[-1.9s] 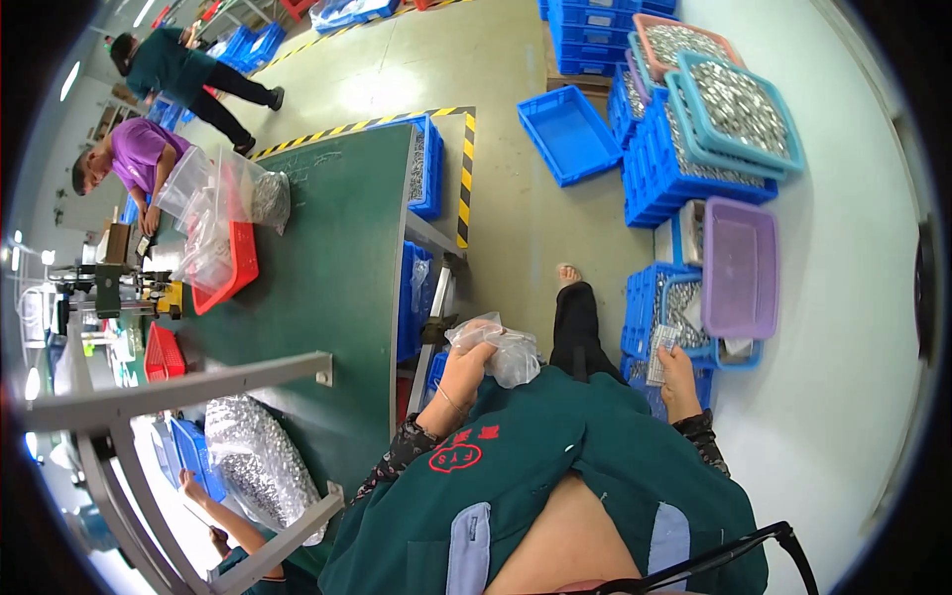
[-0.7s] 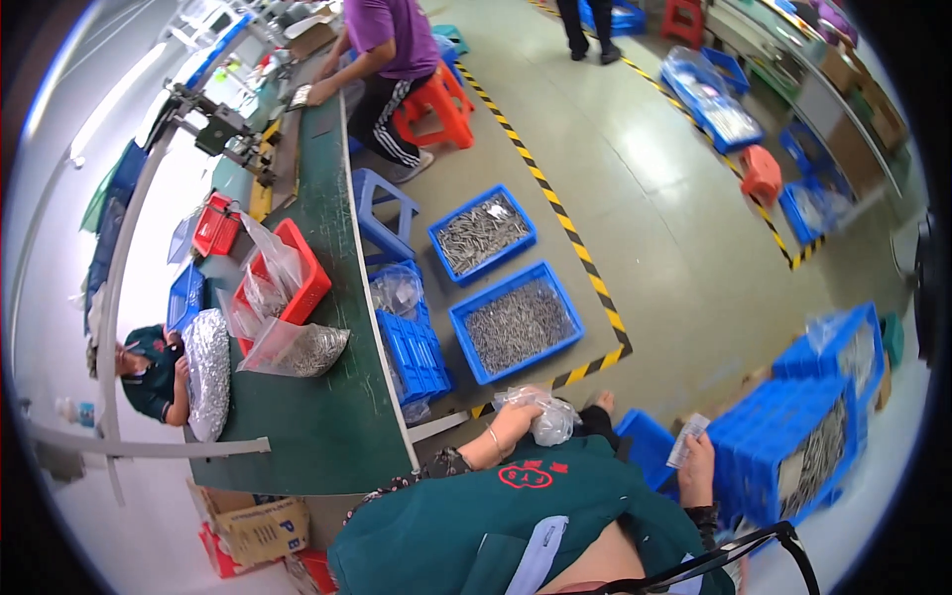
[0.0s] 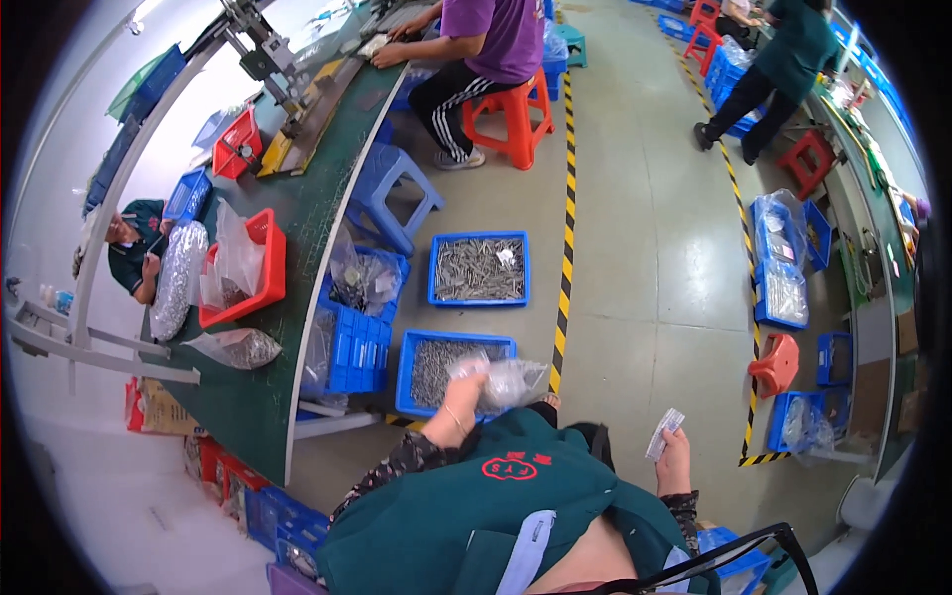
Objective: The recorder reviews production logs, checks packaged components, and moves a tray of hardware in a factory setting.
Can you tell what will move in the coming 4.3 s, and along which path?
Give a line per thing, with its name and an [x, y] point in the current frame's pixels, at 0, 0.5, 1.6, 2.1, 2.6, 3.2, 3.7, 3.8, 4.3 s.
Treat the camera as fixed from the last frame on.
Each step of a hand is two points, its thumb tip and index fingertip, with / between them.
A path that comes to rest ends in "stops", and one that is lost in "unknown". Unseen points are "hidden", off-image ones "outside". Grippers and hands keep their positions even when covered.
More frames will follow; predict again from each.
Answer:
clear plastic bag: [503, 382] [483, 337] [449, 285] stops
white printed label card: [665, 433] [716, 342] [644, 285] [533, 184] [338, 167] [326, 161] stops
left hand: [484, 378]/[485, 369] [467, 326]/[463, 324] [441, 297]/[439, 300] [387, 258]/[382, 249] [342, 220]/[314, 223] [344, 218]/[318, 219] [341, 234]/[315, 230] stops
right hand: [661, 431]/[661, 419] [713, 345]/[709, 341] [647, 290]/[642, 287] [538, 191]/[532, 190] [343, 175]/[334, 162] [363, 69]/[357, 57] [351, 93]/[353, 89] [363, 118]/[367, 115] [347, 77]/[342, 65]

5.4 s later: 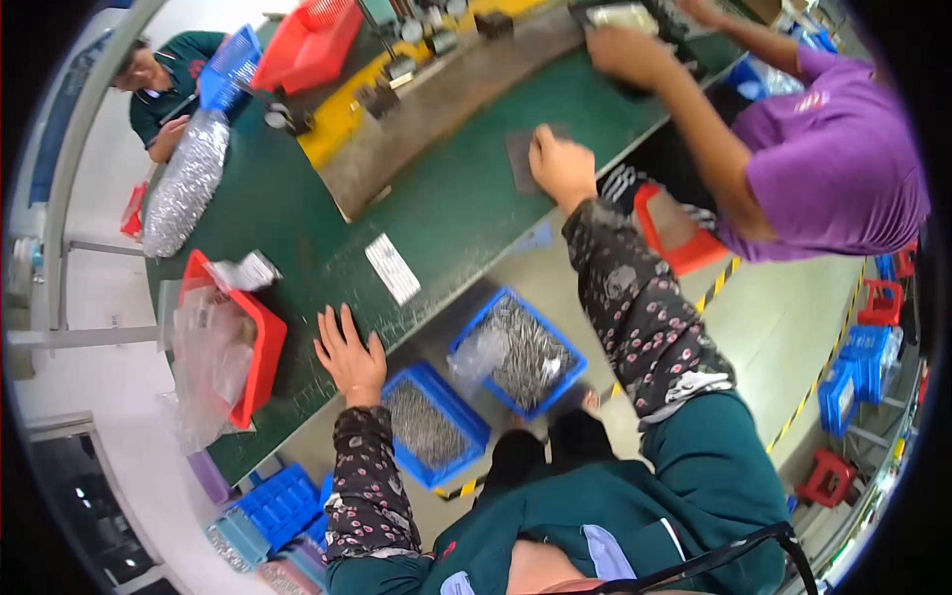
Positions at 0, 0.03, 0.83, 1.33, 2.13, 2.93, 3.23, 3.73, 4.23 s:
green plastic mesh basket: outside outside outside outside outside [511, 134] [523, 139] [540, 238] [555, 428]
left hand: [374, 337]/[345, 308] [368, 338]/[339, 309] [379, 337]/[350, 310] [379, 320]/[353, 298] [468, 167]/[423, 149] [442, 208]/[415, 195] [440, 212]/[417, 199] [439, 282]/[424, 271] [499, 445]/[491, 440]
right hand: [537, 148]/[543, 146] [533, 143]/[541, 142] [534, 158]/[545, 161] [672, 212]/[666, 213] [722, 242]/[716, 234] [620, 147]/[627, 111] [642, 162]/[646, 150] [655, 271]/[652, 254] [622, 427]/[627, 422]

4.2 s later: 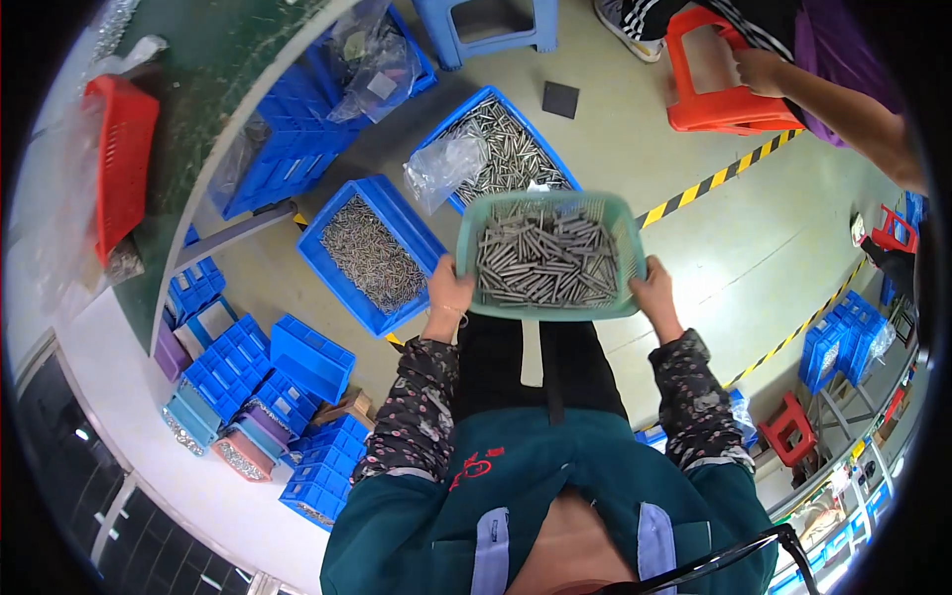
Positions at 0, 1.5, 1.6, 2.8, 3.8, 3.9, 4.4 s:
green plastic mesh basket: [549, 256] [517, 232] [519, 231] [490, 160] [450, 342] [443, 353] [390, 533]
dark square sandpaper sheet: [559, 100] [559, 100] [559, 100] [568, 109] [649, 393] [653, 393] [672, 418]
left hand: [466, 276]/[456, 268] [470, 291]/[466, 292] [471, 295]/[467, 294] [437, 299]/[430, 291] [405, 316]/[396, 303] [398, 325]/[387, 312] [419, 476]/[409, 472]
right hand: [634, 279]/[641, 273] [592, 256]/[591, 249] [593, 260]/[592, 249] [569, 132]/[590, 105] [628, 392]/[635, 386] [636, 385]/[643, 380] [691, 378]/[699, 361]

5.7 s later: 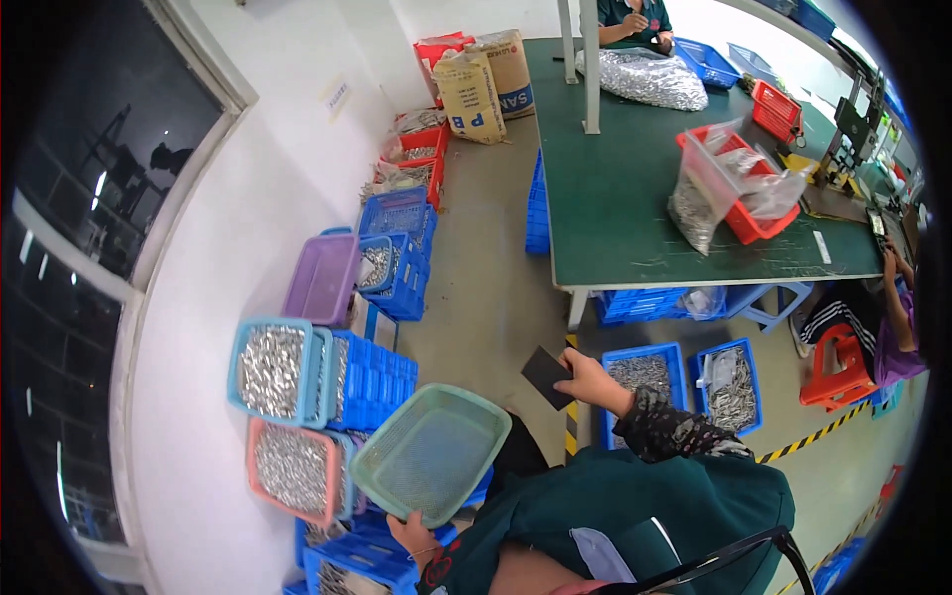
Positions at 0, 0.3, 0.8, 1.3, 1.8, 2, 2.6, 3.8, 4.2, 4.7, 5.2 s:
green plastic mesh basket: [431, 454] [397, 333] [395, 210] [395, 129] [442, 40] [457, 31] [511, 13] [588, 188] [588, 188] [588, 188] hidden
dark square sandpaper sheet: [549, 376] [499, 293] [469, 192] [466, 132] [487, 82] [488, 68] [498, 86] [416, 197] [491, 131] [495, 56] [523, 43]
left hand: [414, 511]/[401, 505] [359, 373]/[350, 365] [354, 240]/[350, 234] [364, 149]/[362, 147] [417, 57]/[414, 57] [431, 46]/[428, 45] [485, 17]/[497, 15] [497, 122]/[498, 129] [480, 69]/[481, 71] [468, 66]/[470, 68] [499, 52]/[500, 56]
right hand: [558, 385]/[566, 368] [503, 305]/[517, 293] [468, 196]/[475, 191] [464, 132]/[474, 132] [484, 82]/[492, 83] [486, 69]/[494, 70] [490, 87]/[497, 91] [413, 195]/[409, 202] [487, 130]/[492, 133] [493, 55]/[500, 57] [521, 42]/[527, 45]

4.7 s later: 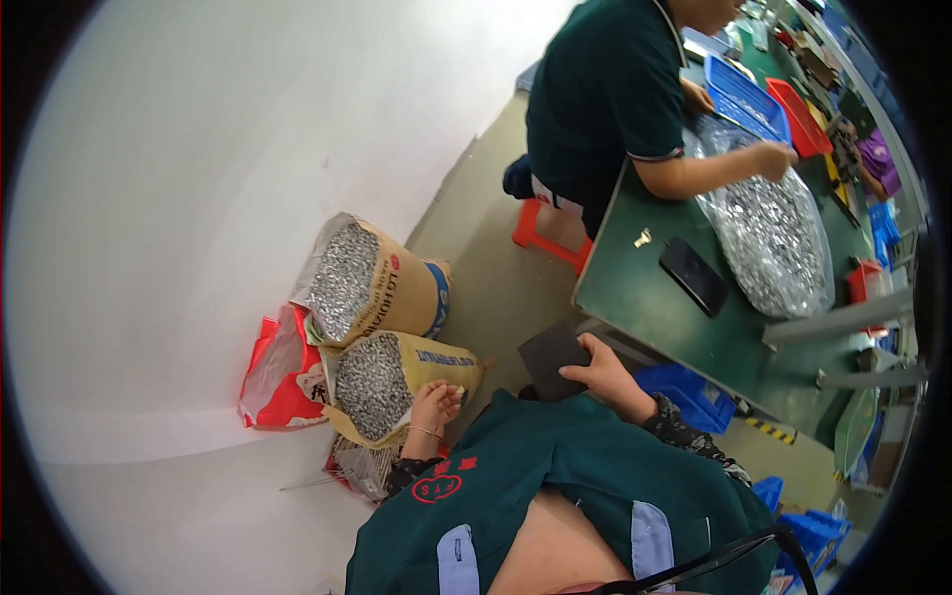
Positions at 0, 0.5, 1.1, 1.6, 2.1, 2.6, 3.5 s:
dark square sandpaper sheet: [555, 361] [522, 259] [467, 119] [525, 48] [577, 30] outside outside
left hand: [443, 388]/[445, 384] [435, 295]/[437, 296] [442, 115]/[448, 123] [526, 37]/[526, 39] [579, 22]/[579, 25] outside outside
right hand: [561, 370]/[568, 355] [524, 264]/[530, 254] [470, 111]/[479, 110] [523, 61]/[532, 65] [573, 35]/[579, 39] outside/[607, 1] outside

